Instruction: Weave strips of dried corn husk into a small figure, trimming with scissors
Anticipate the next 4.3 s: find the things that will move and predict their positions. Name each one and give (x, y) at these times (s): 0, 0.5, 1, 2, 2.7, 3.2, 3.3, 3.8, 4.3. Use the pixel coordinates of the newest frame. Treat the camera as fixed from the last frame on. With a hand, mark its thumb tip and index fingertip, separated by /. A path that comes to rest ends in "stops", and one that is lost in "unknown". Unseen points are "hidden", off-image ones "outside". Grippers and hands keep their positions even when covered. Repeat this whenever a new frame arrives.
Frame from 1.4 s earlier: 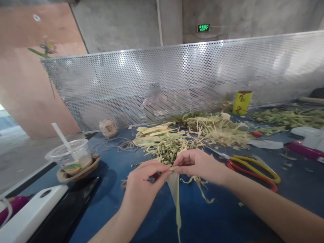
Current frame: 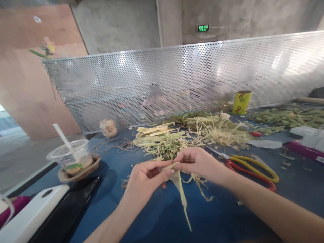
pale green corn husk strip: (176, 178) (174, 175) (175, 174) (176, 169) (165, 154) (161, 150) (163, 152) (167, 154) (168, 155)
scissors with red and yellow handles: (243, 167) (243, 167) (243, 167) hidden (249, 157) (208, 180) (204, 178) (201, 180) (202, 182)
left hand: (172, 170)/(172, 163) (169, 169)/(169, 167) (169, 165)/(173, 167) (168, 166)/(170, 165) (162, 157)/(160, 157) (162, 158)/(160, 158) (163, 160)/(161, 160) (167, 164)/(166, 165) (168, 165)/(167, 166)
right hand: (172, 167)/(174, 167) (174, 165)/(173, 164) (175, 166)/(174, 165) (207, 150)/(203, 147) (251, 159)/(251, 153) (205, 184)/(212, 170) (200, 182)/(207, 168) (195, 184)/(206, 175) (197, 188)/(207, 180)

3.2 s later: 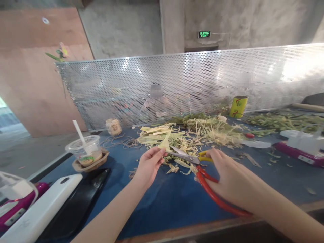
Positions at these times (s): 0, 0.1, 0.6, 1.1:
pale green corn husk strip: (165, 144) (167, 146) (170, 147) (171, 148)
left hand: (166, 150)/(164, 151) (168, 152)/(165, 152) (171, 155)/(169, 156) (172, 155)/(171, 157)
right hand: (201, 172)/(207, 162) (197, 170)/(203, 160) (193, 172)/(202, 165) (194, 175)/(203, 169)

